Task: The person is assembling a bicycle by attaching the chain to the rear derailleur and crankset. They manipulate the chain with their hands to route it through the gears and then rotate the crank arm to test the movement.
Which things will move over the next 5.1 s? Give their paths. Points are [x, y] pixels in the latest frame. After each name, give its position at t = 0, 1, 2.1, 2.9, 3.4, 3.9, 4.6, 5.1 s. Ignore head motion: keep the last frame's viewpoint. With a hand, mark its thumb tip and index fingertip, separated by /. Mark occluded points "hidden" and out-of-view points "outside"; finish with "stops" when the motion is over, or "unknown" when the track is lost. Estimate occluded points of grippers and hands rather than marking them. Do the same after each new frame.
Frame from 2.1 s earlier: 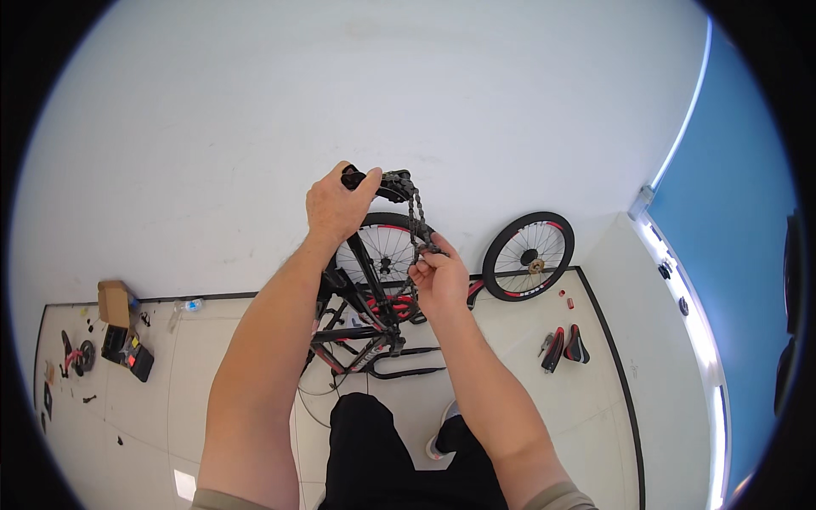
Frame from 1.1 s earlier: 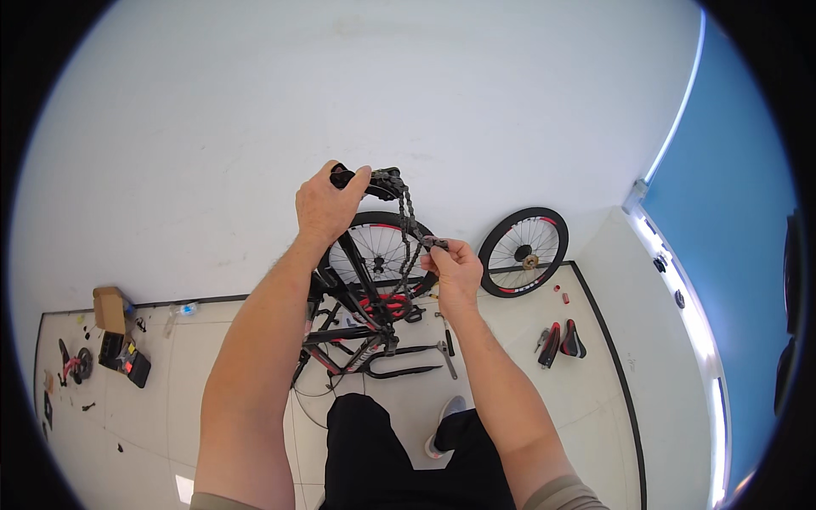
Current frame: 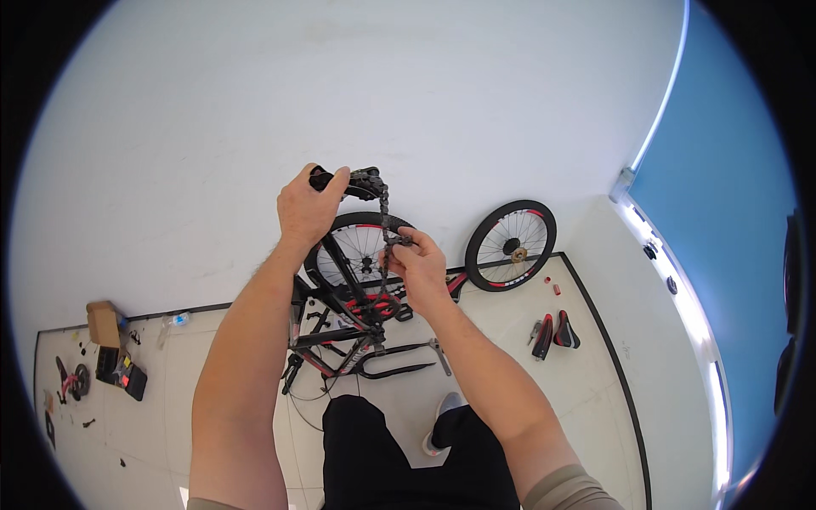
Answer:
dark metal bicycle chain: [388, 238] [391, 237] [387, 241] [387, 241] [398, 235] [403, 252] stops
right hand: [397, 247]/[399, 233] [398, 244]/[401, 237] [392, 264]/[395, 255] [362, 254]/[364, 259] [430, 220]/[423, 229] [451, 254]/[446, 261] [426, 251]/[422, 254] [436, 244]/[429, 244]

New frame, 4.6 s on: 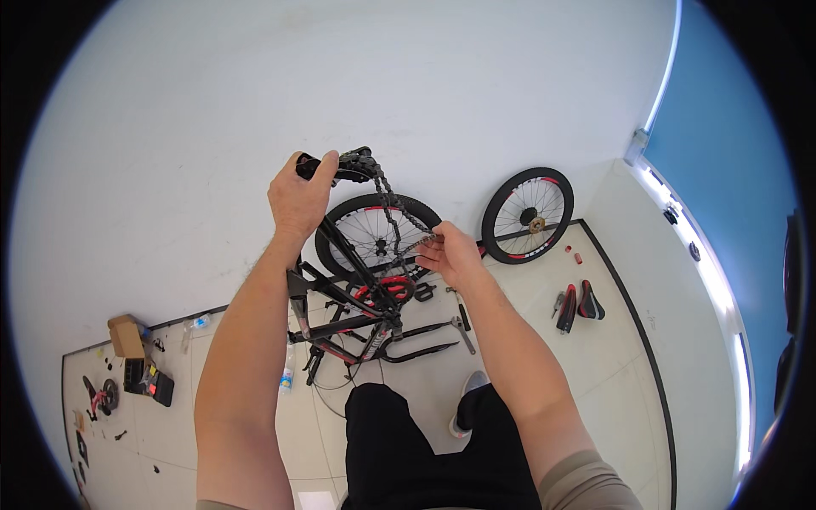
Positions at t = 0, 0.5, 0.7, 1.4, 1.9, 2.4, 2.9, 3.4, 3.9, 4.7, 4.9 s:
dark metal bicycle chain: [408, 229] [409, 227] [405, 230] [391, 243] [391, 243] [394, 241] [395, 244] [393, 244] [392, 242] [389, 236] [392, 236]
right hand: [437, 229]/[433, 233] [446, 221]/[439, 222] [442, 225]/[439, 229] [393, 262]/[389, 264] [394, 273]/[393, 265] [414, 260]/[407, 250] [411, 268]/[408, 263] [416, 258]/[412, 262] [411, 253]/[414, 261] [373, 269]/[368, 267] [376, 268]/[371, 266]

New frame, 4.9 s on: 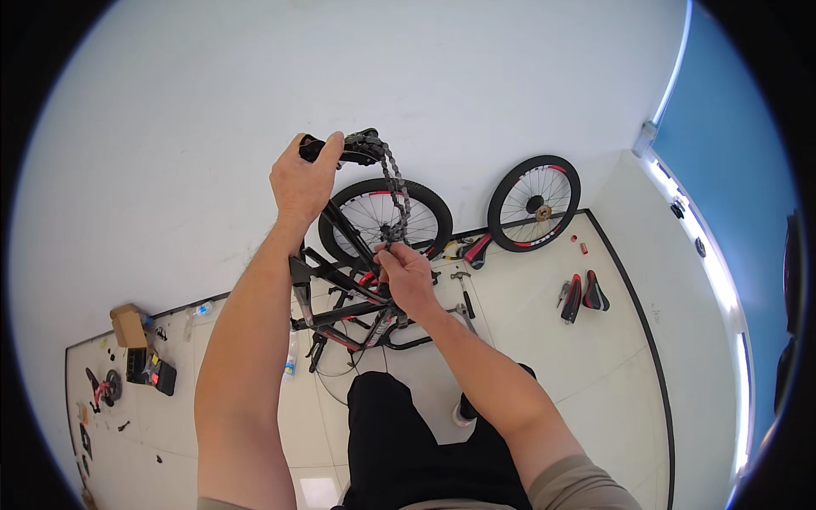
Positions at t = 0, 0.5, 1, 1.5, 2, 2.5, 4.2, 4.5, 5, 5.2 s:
dark metal bicycle chain: [399, 221] [413, 222] [394, 225] [405, 222] [414, 224] [413, 224] [398, 222] [387, 225] [376, 217] [382, 222]
left hand: [340, 137]/[323, 160] [339, 136]/[323, 160] [337, 137]/[323, 160] [336, 136]/[323, 161] [339, 135]/[324, 157] [338, 134]/[323, 156] [331, 135]/[322, 155] [315, 136]/[311, 153] [308, 139]/[304, 143] [308, 134]/[303, 147]
right hand: [382, 254]/[376, 252] [426, 250]/[421, 251] [403, 259]/[400, 251] [435, 230]/[428, 234] [445, 229]/[452, 222] [444, 240]/[450, 227] [440, 263]/[441, 250] [497, 307]/[502, 295] [592, 485]/[597, 482] [573, 488]/[573, 486]

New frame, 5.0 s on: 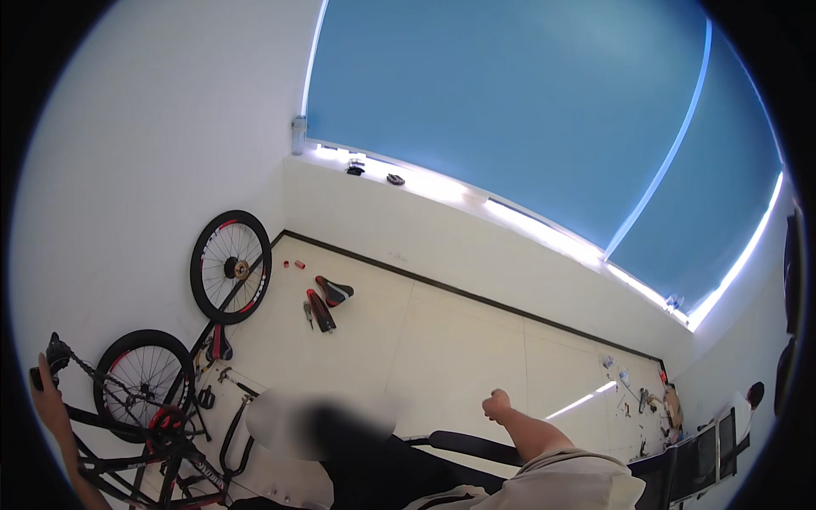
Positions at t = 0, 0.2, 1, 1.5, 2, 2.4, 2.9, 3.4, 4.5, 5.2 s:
black and red bicycle frame: [140, 453] [147, 454] [151, 453] [150, 454] [152, 455] [148, 456] [151, 466] [152, 458] [150, 474] [150, 472]
left hand: [44, 364]/[46, 367] [42, 358]/[48, 371] [41, 354]/[51, 368] [40, 356]/[50, 375] [41, 355]/[47, 369] [45, 348]/[48, 367] stops
right hand: [487, 403]/[489, 396] [476, 420]/[476, 419] [461, 415]/[460, 410] [463, 417]/[463, 412] [465, 416]/[465, 411] [471, 411]/[469, 405] [471, 408]/[469, 403] [471, 409]/[469, 406] [479, 406]/[477, 406] [478, 406]/[475, 404]

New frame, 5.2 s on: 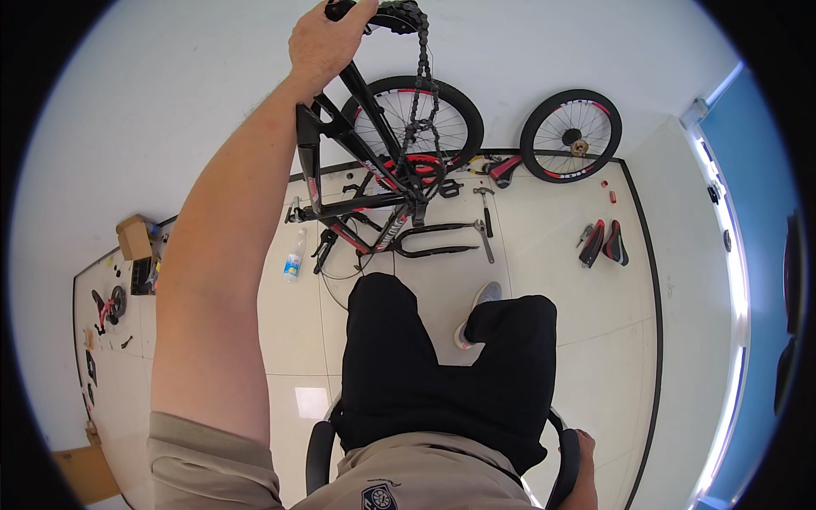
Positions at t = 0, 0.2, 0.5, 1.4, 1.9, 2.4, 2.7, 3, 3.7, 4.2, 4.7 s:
black and red bicycle frame: [369, 181] [359, 183] [366, 181] [391, 170] [389, 175] [382, 171] [385, 174] [392, 175] [398, 176] stops
left hand: [376, 1]/[360, 27] [371, 0]/[355, 26] outside/[358, 26] outside [327, 99]/[313, 120] [316, 97]/[299, 115] [304, 93]/[290, 109] [308, 92]/[295, 108] [322, 88]/[304, 117] stops
right hand: [568, 435]/[568, 431] [568, 429]/[568, 431] [570, 429]/[571, 433] [594, 366]/[598, 354] [588, 365]/[588, 353] [581, 369]/[581, 357] [581, 370]/[581, 358] stops

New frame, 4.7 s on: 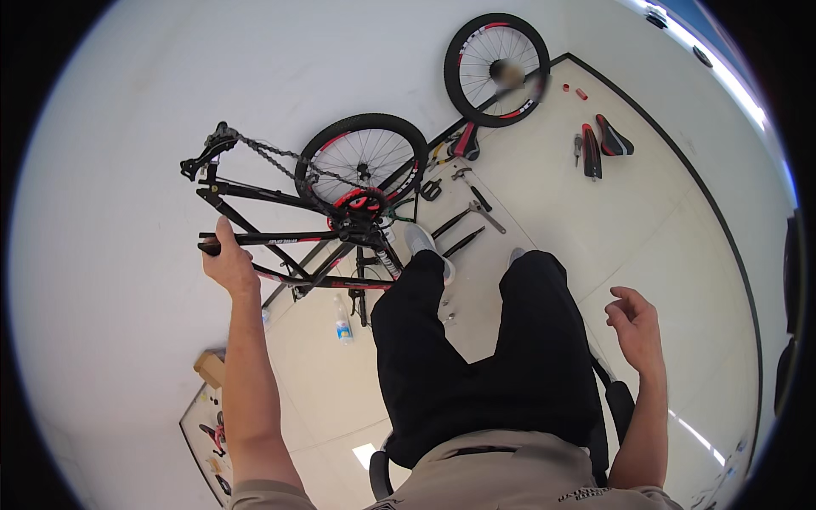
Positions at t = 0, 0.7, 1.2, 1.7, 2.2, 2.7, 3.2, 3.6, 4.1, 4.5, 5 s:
black and red bicycle frame: [318, 237] [297, 257] [297, 250] [301, 242] [306, 232] [313, 220] [308, 217] [307, 216] [308, 260] stops
dark metal bicycle chain: [306, 171] [293, 188] [295, 183] [297, 177] [302, 168] [296, 203] [293, 206] [298, 206] stops
left hand: [222, 218]/[228, 238] [240, 213]/[238, 229] [244, 216]/[242, 235] [235, 228]/[236, 242] [225, 238]/[228, 246] [210, 256]/[214, 259] [207, 259]/[216, 260] [207, 263]/[209, 255] [328, 300]/[325, 291] [346, 246]/[337, 240] [356, 246]/[350, 245]
right hand: [615, 308]/[614, 294] [615, 269]/[613, 255] [461, 239]/[457, 234] [462, 263]/[460, 257] [427, 229]/[423, 227] [392, 216]/[389, 203] [397, 220]/[392, 206] stops

